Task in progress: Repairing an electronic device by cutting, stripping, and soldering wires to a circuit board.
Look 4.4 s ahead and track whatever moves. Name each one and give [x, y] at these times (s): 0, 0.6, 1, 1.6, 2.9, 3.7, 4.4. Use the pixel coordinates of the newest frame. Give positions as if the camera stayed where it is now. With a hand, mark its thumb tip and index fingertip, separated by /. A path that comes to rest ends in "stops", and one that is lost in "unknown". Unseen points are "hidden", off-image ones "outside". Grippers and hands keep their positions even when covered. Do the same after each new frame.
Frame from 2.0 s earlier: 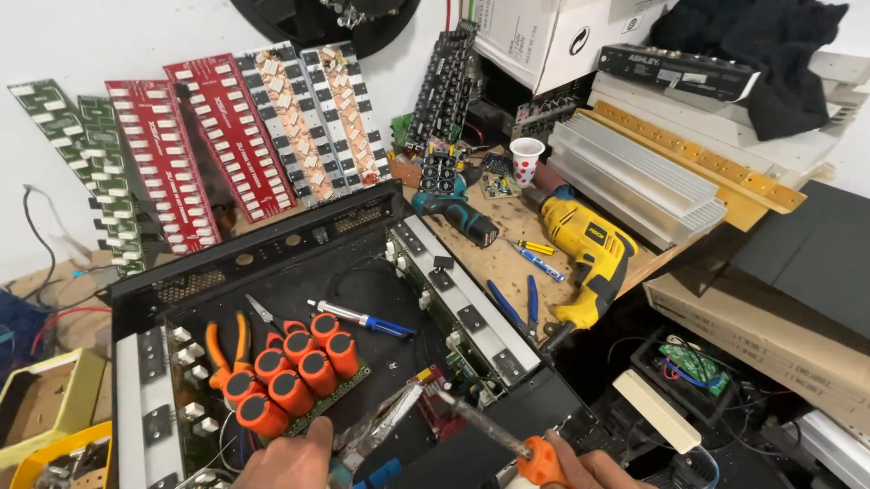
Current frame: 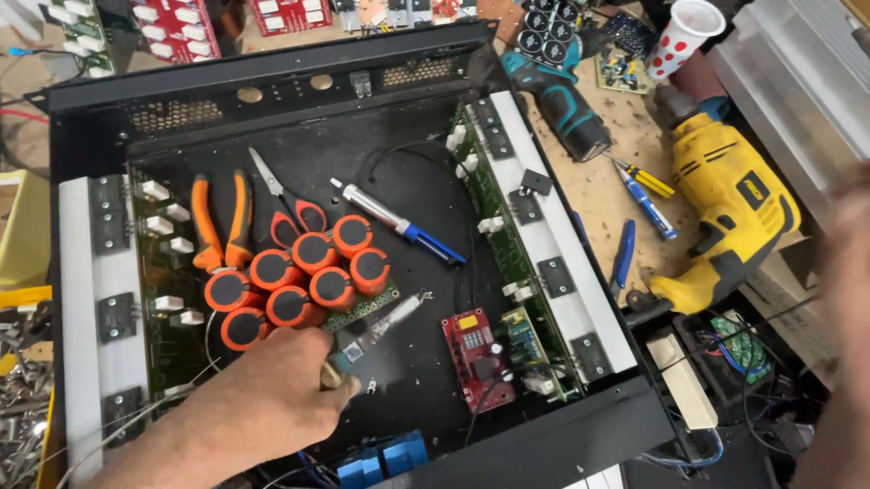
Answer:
teal-handled combination pliers: [347, 356] [345, 366] [349, 383] [247, 377] [313, 385] [339, 404] [267, 400]
small metal terminal lug: [427, 295] [404, 329] [412, 317] [423, 300] [413, 300] [437, 392] [383, 408]
left hand: [350, 387]/[328, 388] [302, 403]/[320, 387] [305, 408]/[316, 371] [269, 420]/[278, 412] [341, 439]/[359, 353] [347, 440]/[355, 374] [344, 369]/[353, 344]

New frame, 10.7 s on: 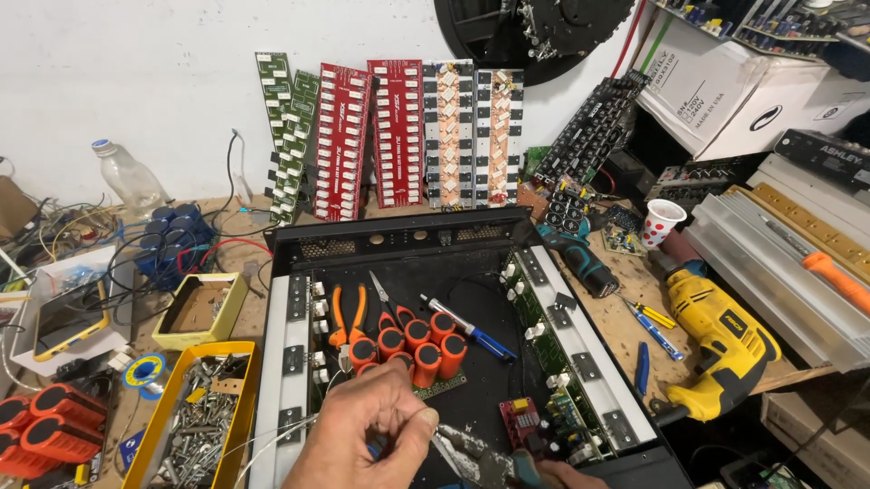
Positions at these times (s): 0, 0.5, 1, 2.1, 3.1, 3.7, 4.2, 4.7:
teal-handled combination pliers: hidden [510, 475] hidden [499, 470] [494, 465] [540, 381] [497, 327] [481, 330]
small metal terminal lug: [435, 427] [438, 427] [431, 424] [435, 419] [439, 412] [442, 412] [427, 406] hidden
left hand: [432, 411]/[409, 436] [430, 412]/[408, 447] [424, 413]/[407, 434] [431, 407]/[418, 440] [428, 403]/[425, 433] [438, 402]/[430, 431] [422, 396]/[412, 416] [426, 374]/[403, 397]

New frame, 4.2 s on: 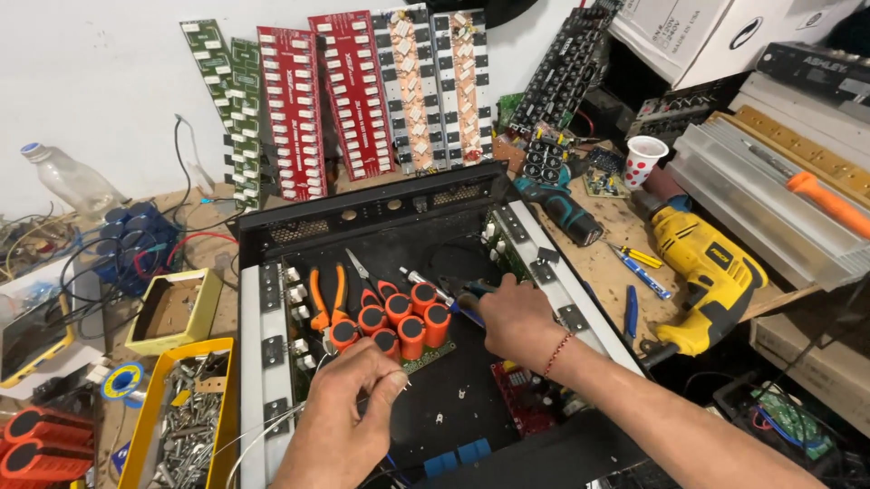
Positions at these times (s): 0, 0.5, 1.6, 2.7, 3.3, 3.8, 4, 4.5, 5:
circuit board with orange capacitors: [393, 327] [393, 327] [405, 313] [459, 433] [450, 467] [439, 483] stops
left hand: [400, 376]/[392, 397] [403, 352]/[380, 380] [429, 335]/[423, 308] outside/[442, 372] outside/[438, 405] outside/[434, 450] outside/[426, 453] outside/[421, 457] outside/[426, 459]
right hand: [492, 331]/[499, 324] [441, 325]/[439, 304] [450, 303]/[440, 299] [515, 480]/[512, 475] outside outside/[511, 488] outside outside outside/[532, 483]

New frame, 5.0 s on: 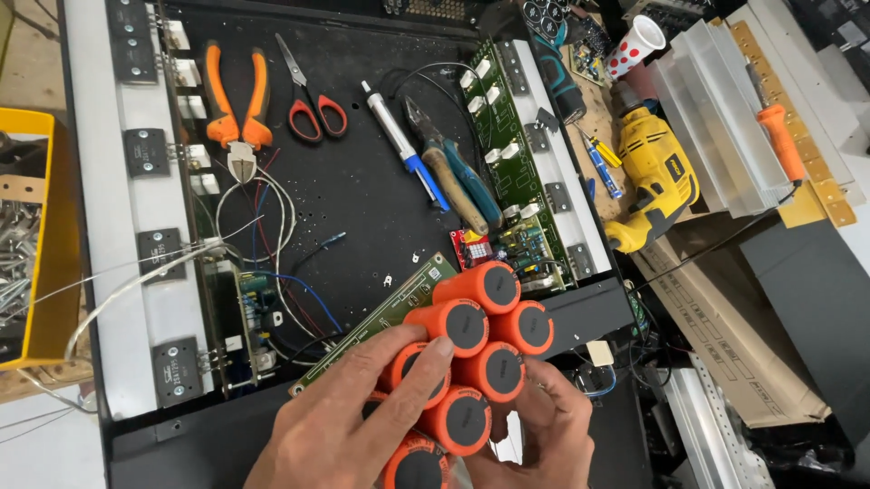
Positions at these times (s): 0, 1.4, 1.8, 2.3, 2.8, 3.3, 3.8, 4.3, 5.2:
circuit board with orange capacitors: [442, 367] [442, 364] [442, 365] [441, 360] [437, 369] [441, 373] [445, 361] [447, 363] [484, 338]
small metal terminal lug: hidden hidden hidden hidden hidden hidden hidden [501, 395] [506, 417]
left hand: [438, 421]/[448, 339] [439, 423]/[448, 334] [441, 421]/[449, 333] [426, 418]/[444, 335] [431, 459]/[450, 354] [437, 444]/[448, 353] [431, 423]/[436, 309] [422, 401]/[437, 315] [478, 420]/[492, 406]
right hand: [455, 421]/[523, 362] [486, 404]/[475, 387] [469, 410]/[472, 373] [485, 417]/[486, 429] [487, 406]/[479, 406] [473, 413]/[466, 416] [519, 406]/[518, 408] [518, 409]/[506, 408] [510, 403]/[502, 421]

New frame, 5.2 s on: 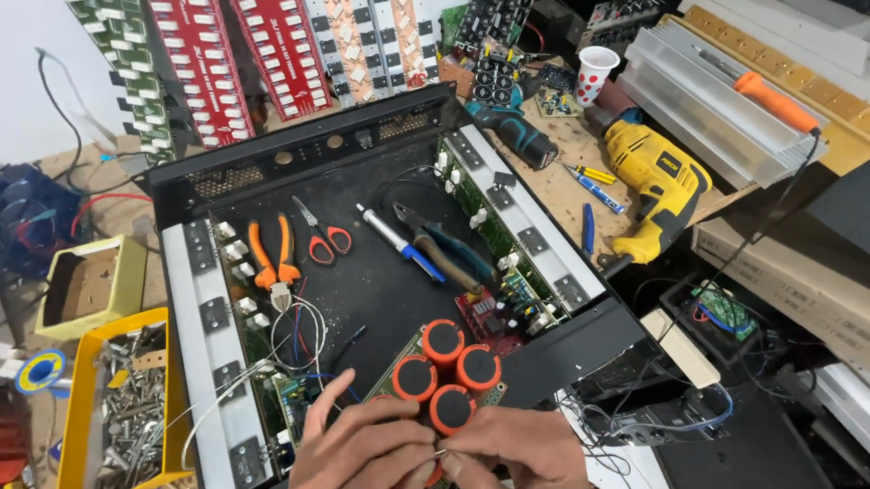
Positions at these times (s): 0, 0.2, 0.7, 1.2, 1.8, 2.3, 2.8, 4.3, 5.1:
circuit board with orange capacitors: [428, 391] [429, 386] [425, 389] [419, 425] [409, 428] [416, 432] [419, 432] [429, 435] [423, 438]
left hand: [430, 460]/[444, 446] [426, 460]/[440, 447] [429, 474]/[429, 435] outside/[402, 402] [369, 454]/[372, 409] [368, 451]/[372, 413] [366, 461]/[367, 415] outside/[398, 428] outside/[391, 424]
right hand: [440, 441]/[437, 457] [440, 450]/[435, 452] [450, 452]/[448, 465] [488, 450]/[482, 446] [478, 453]/[469, 438] [487, 452]/[504, 461] [495, 468]/[495, 460] [487, 476]/[484, 465] [488, 476]/[476, 423]

